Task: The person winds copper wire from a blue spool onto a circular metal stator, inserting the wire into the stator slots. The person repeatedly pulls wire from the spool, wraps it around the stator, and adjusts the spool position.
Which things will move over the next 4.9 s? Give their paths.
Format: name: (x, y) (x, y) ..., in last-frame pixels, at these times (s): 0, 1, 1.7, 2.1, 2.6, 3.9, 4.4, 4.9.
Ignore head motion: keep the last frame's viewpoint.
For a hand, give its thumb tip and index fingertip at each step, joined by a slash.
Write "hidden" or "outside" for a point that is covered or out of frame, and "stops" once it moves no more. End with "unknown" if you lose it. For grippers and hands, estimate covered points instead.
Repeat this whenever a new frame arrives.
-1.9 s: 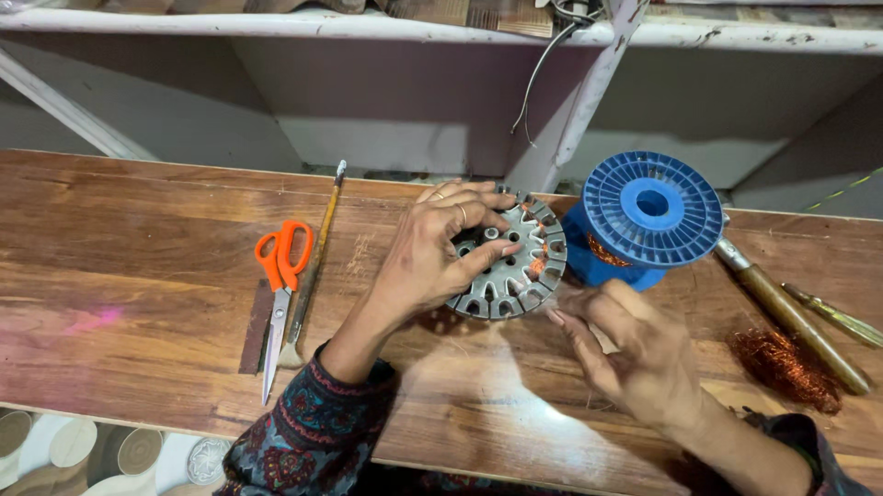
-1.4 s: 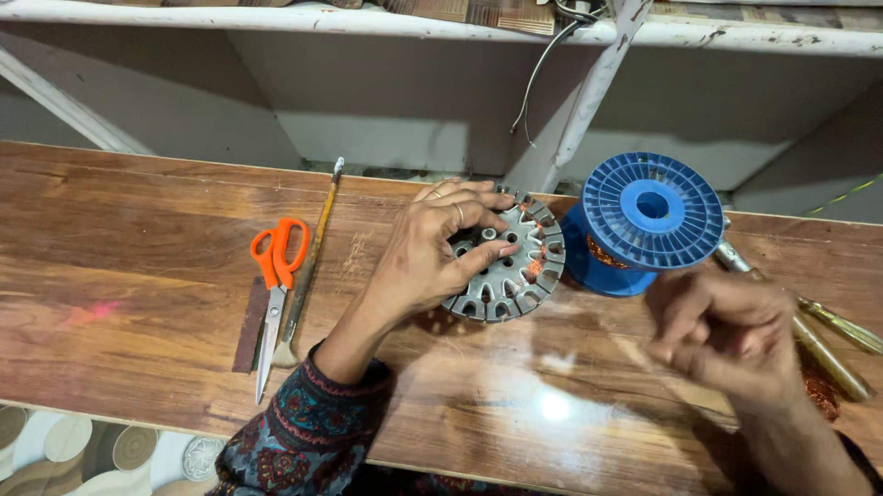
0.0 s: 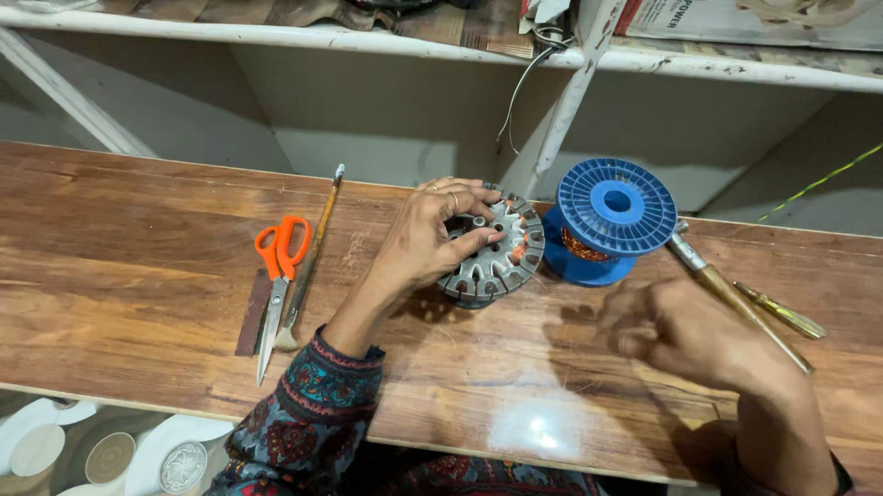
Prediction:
round slotted metal stator: (484, 244) (486, 246) (486, 246) (486, 245) (484, 246) (479, 248) (469, 247) (411, 226)
left hand: (493, 240)/(490, 218) (495, 242)/(491, 221) (495, 242)/(491, 219) (496, 242)/(491, 222) (494, 243)/(492, 223) (489, 246)/(483, 225) (448, 237)/(442, 212) (388, 219)/(358, 133)
right hand: (619, 345)/(618, 338) (616, 326)/(611, 325) (533, 319)/(526, 309) (604, 302)/(597, 302) (569, 341)/(560, 298) (559, 369)/(553, 348) (682, 223)/(698, 218) (630, 223)/(630, 217)

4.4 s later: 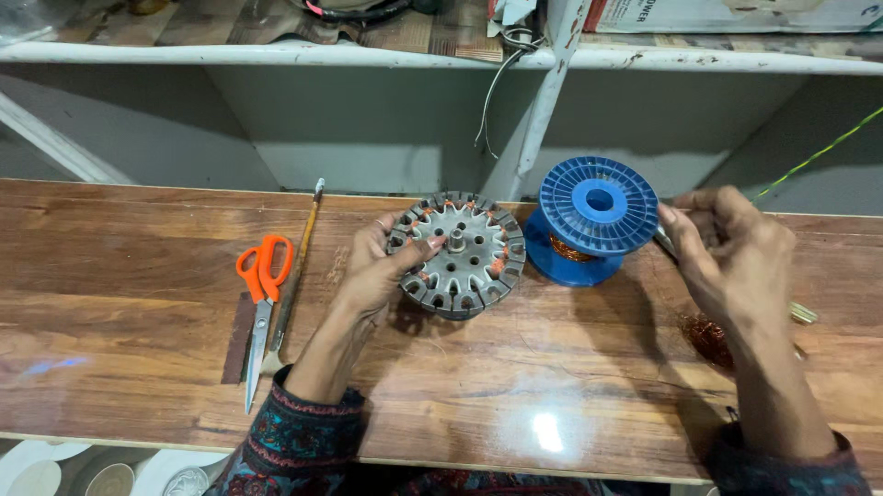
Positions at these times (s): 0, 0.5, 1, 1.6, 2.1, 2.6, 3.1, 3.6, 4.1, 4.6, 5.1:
blue spool of copper wire: (590, 219) (575, 224) (565, 241) (567, 259) (552, 218) (513, 171) (514, 184) (533, 197) (571, 222) (570, 266) (579, 244)
round slotted metal stator: (457, 254) (397, 238) stops
left hand: (436, 244)/(428, 219) (373, 231)/(335, 146) (558, 302)/(545, 159) (555, 327)/(553, 183) (559, 295)/(515, 165) (478, 225)/(419, 124) (439, 208)/(452, 198) (453, 201)/(489, 189) (521, 271)/(491, 130) (494, 295)/(521, 159) (576, 335)/(528, 191)
right hand: (669, 215)/(684, 209) (618, 218)/(617, 212) (628, 230)/(602, 211) (594, 301)/(594, 242) (663, 251)/(674, 265) (686, 212)/(711, 204) (517, 258)/(527, 200) (549, 232)/(548, 213) (592, 345)/(577, 335) (589, 250)/(575, 231) (600, 349)/(601, 355)

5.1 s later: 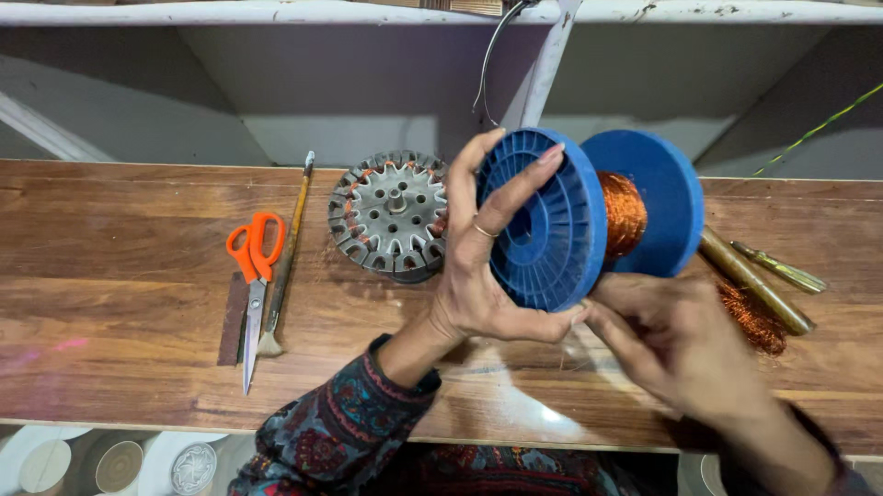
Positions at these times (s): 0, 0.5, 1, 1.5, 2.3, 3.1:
blue spool of copper wire: (586, 216) (569, 257) (572, 205) (581, 266) (478, 171) (353, 325)
left hand: (578, 309)/(530, 160) (471, 284)/(521, 140) (555, 292)/(515, 155) (533, 344)/(574, 212) (527, 269)/(457, 148) (317, 361)/(378, 244)
right hand: (602, 322)/(603, 328) (579, 218)/(574, 215) (648, 290)/(633, 268) (637, 217)/(626, 212) (700, 306)/(666, 277) (521, 300)/(544, 304)

